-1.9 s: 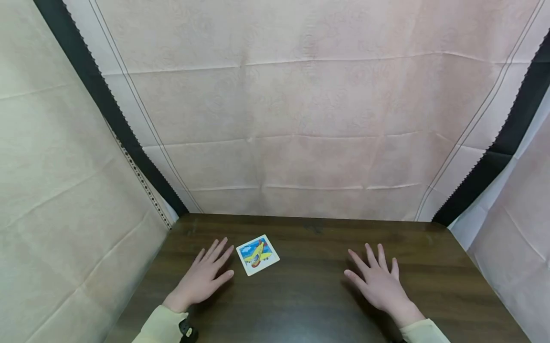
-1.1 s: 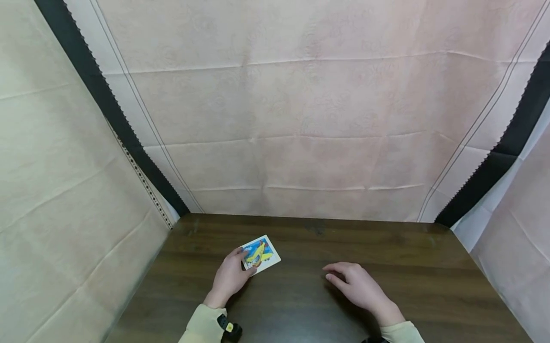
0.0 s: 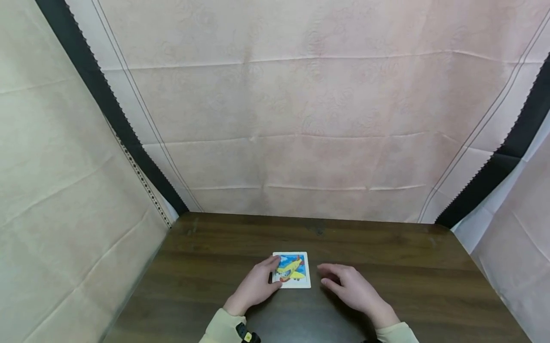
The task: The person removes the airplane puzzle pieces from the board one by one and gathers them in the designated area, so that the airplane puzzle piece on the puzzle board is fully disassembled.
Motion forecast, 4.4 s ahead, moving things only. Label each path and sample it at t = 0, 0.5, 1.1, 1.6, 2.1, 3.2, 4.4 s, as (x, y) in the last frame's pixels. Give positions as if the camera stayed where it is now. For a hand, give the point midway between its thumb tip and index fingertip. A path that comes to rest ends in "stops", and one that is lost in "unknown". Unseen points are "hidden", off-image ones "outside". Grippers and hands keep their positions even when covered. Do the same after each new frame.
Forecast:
white airplane puzzle board: (291, 270) (303, 279) (307, 278) (308, 273) stops
blue corner puzzle piece with cloud: (283, 259) (296, 267) (297, 265) (300, 261) stops
blue sky edge puzzle piece: (290, 258) (305, 268) (307, 266) (310, 263) (310, 261) hidden hidden
corner puzzle piece with airplane tail: (300, 259) (314, 269) (317, 267) (319, 265) (319, 264) hidden hidden
left hand: (280, 271) (292, 279) (291, 282) (295, 288) (294, 291) (296, 295) (297, 296)
right hand: (317, 275) (310, 272) (313, 273) (317, 269) (316, 268) (298, 258) (296, 258)

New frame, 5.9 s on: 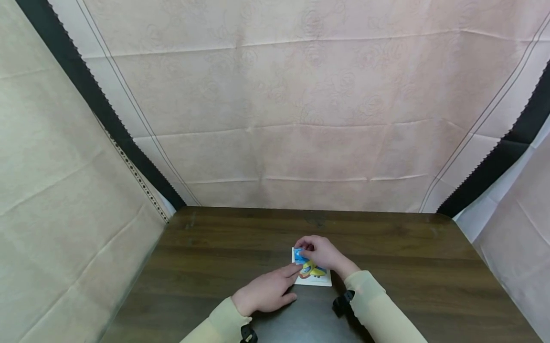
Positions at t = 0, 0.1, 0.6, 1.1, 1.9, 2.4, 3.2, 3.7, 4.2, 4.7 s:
blue corner puzzle piece with cloud: (299, 254) (299, 255) (299, 254) (300, 254) (305, 254) (319, 250) (337, 243) stops
right hand: (296, 251) (296, 251) (297, 251) (297, 251) (302, 251) (318, 247) (337, 238) (336, 237) (334, 240) (334, 241)

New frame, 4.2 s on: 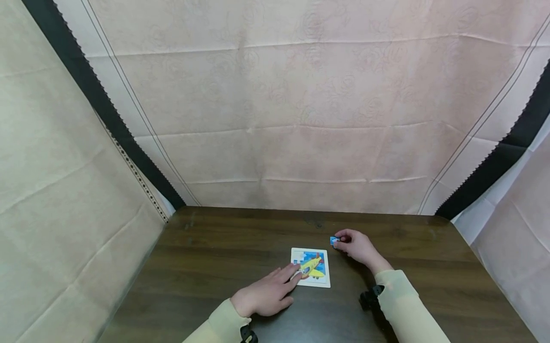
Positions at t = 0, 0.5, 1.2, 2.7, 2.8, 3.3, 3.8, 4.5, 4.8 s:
right hand: (333, 241) (333, 242) (333, 242) (322, 239) (318, 243) (309, 255) stops

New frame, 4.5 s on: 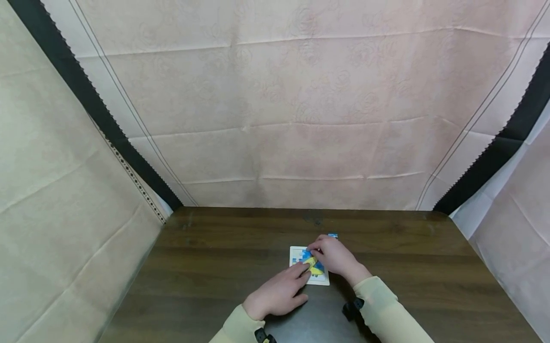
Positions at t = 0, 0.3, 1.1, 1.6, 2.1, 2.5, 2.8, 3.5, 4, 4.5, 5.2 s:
blue sky edge puzzle piece: (308, 254) (307, 254) (307, 254) (307, 254) (308, 253) (308, 253) (308, 253) (308, 253) (308, 253) (309, 253) (321, 250)
right hand: (307, 254) (307, 254) (306, 254) (306, 253) (306, 253) (306, 253) (306, 253) (306, 252) (306, 253) (307, 251) (322, 247)

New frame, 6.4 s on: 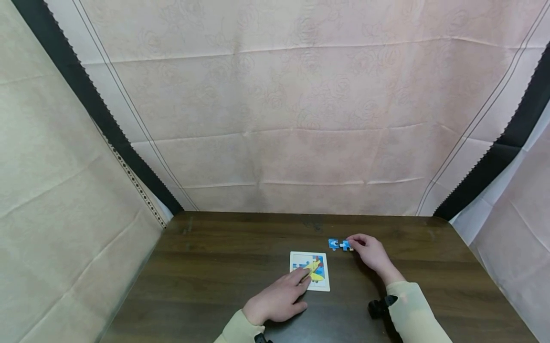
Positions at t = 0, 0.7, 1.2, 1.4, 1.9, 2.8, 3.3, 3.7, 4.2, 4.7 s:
right hand: (347, 241) (349, 240) (346, 245) (346, 246) (347, 246) (346, 245) (342, 240) (317, 259) stops

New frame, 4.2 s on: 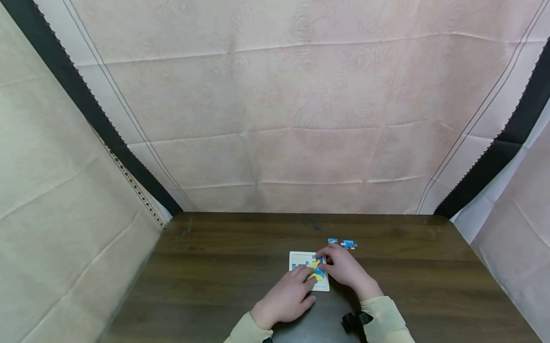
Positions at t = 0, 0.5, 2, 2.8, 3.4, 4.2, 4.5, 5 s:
corner puzzle piece with airplane tail: (318, 260) (319, 260) (319, 259) (318, 258) (318, 258) (318, 257) (322, 253) (330, 252)
right hand: (316, 264) (317, 261) (317, 257) (317, 257) (316, 258) (316, 258) (320, 253) (328, 250)

